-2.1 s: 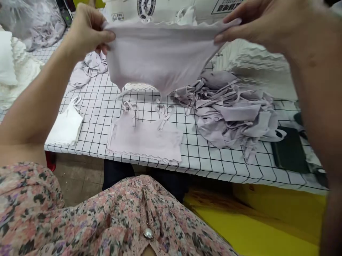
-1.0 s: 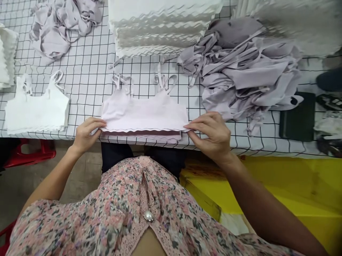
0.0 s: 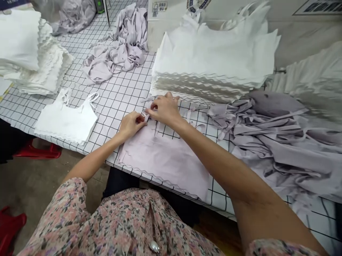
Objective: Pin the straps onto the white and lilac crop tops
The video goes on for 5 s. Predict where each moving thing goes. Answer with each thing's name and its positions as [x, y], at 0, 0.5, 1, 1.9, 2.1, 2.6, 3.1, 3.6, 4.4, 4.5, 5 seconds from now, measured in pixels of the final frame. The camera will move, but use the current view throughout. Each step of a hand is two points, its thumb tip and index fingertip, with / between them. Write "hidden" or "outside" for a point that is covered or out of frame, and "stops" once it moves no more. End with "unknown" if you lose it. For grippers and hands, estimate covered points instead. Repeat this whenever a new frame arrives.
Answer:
left hand: [145, 124]/[143, 123] [146, 125]/[144, 126] [145, 124]/[144, 126] [145, 122]/[147, 121] [145, 111]/[149, 109] [157, 109]/[151, 111] [151, 110]/[151, 107] [156, 112]/[152, 111] [133, 120]/[129, 121] [133, 122]/[129, 123] [151, 127]/[145, 128]
right hand: [147, 110]/[152, 113] [151, 95]/[153, 98] unknown

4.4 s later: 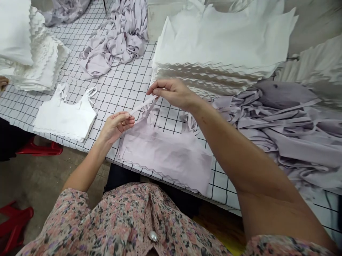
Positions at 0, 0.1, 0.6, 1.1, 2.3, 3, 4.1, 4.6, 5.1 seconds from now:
lilac crop top with straps: [166, 156] [166, 156] [165, 153] [171, 150] [170, 160] [171, 159] [171, 156] [167, 150] [163, 150]
left hand: [132, 115]/[129, 116] [132, 118]/[129, 118] [150, 122]/[145, 123] [167, 120]/[157, 124] [156, 141]/[152, 141] [158, 142]/[153, 143] [153, 143]/[148, 142] [151, 128]/[149, 121] [187, 125]/[185, 125]
right hand: [148, 92]/[147, 96] [147, 93]/[147, 97] [142, 123]/[144, 124] [155, 122]/[158, 125] [160, 135]/[159, 141] [158, 136]/[157, 142] [144, 104]/[150, 110] [192, 103]/[185, 103] [201, 110]/[195, 114]

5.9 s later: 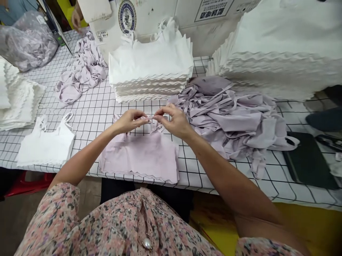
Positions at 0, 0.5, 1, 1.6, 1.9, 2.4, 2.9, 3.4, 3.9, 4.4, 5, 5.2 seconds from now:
left hand: [151, 120]/[148, 124] [139, 116]/[140, 118] [149, 122]/[154, 115] [153, 119]/[154, 127] [149, 127]/[144, 130] [143, 127]/[139, 132] [158, 126]/[153, 130] [159, 139]/[155, 140] [157, 150]/[155, 148] [158, 150]/[156, 151] stops
right hand: [152, 117]/[153, 119] [154, 117]/[155, 119] [153, 117]/[153, 120] [154, 116]/[153, 120] [154, 116]/[156, 119] [163, 122]/[162, 126] [147, 137]/[152, 141] [157, 135]/[159, 138] [162, 142]/[166, 145] [161, 145]/[165, 148] stops

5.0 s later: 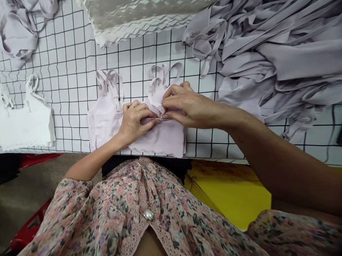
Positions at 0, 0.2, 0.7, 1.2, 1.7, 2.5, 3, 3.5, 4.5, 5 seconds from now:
lilac crop top with straps: [137, 132] [137, 132] [137, 132] [137, 132] [137, 132] [136, 129] [136, 129] [131, 125] stops
lilac crop top with straps: hidden hidden hidden hidden hidden hidden hidden [335, 50] outside hidden
left hand: [157, 119]/[155, 121] [157, 119]/[155, 122] [158, 119]/[156, 121] [158, 119]/[155, 122] [159, 118]/[153, 122] [156, 123]/[151, 125] [153, 116]/[150, 106] [117, 130]/[100, 108] [116, 130]/[112, 111] [167, 157]/[171, 121]
right hand: [165, 113]/[168, 118] [163, 114]/[168, 118] [163, 113]/[169, 117] [164, 113]/[169, 119] [159, 113]/[164, 118] [169, 94]/[150, 71] [188, 83]/[168, 78] [151, 138]/[165, 108] outside unknown

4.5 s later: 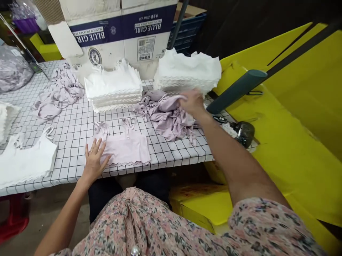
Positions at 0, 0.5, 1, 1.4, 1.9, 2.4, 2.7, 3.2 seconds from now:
lilac crop top with straps: [172, 105] [166, 113] [150, 131] [150, 155] [127, 151] [143, 153] [144, 164] [135, 126]
left hand: [109, 154]/[107, 142] [132, 138]/[134, 131] [106, 120]/[109, 123] [141, 131]/[146, 141] [130, 127]/[123, 122] [128, 117]/[132, 122] [138, 110]/[142, 118] [118, 104]/[117, 101]

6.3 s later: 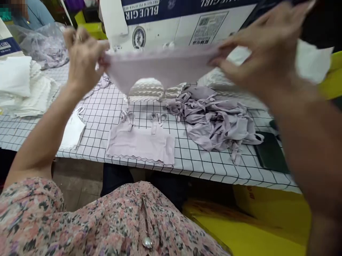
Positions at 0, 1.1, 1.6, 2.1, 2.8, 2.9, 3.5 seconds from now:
lilac crop top with straps: [160, 68] [145, 142] [146, 144] [145, 150] [141, 144] stops
left hand: [107, 66]/[105, 57] [107, 147]/[114, 148] [131, 148]/[130, 136] [128, 106]/[125, 108] [130, 108]/[130, 112] [130, 109]/[131, 112] [130, 114]/[130, 116]
right hand: [192, 75]/[203, 63] [174, 160]/[172, 157] [160, 157]/[159, 138] [136, 111]/[134, 112] [126, 101]/[130, 105] [128, 101]/[132, 104] [130, 112]/[127, 112]

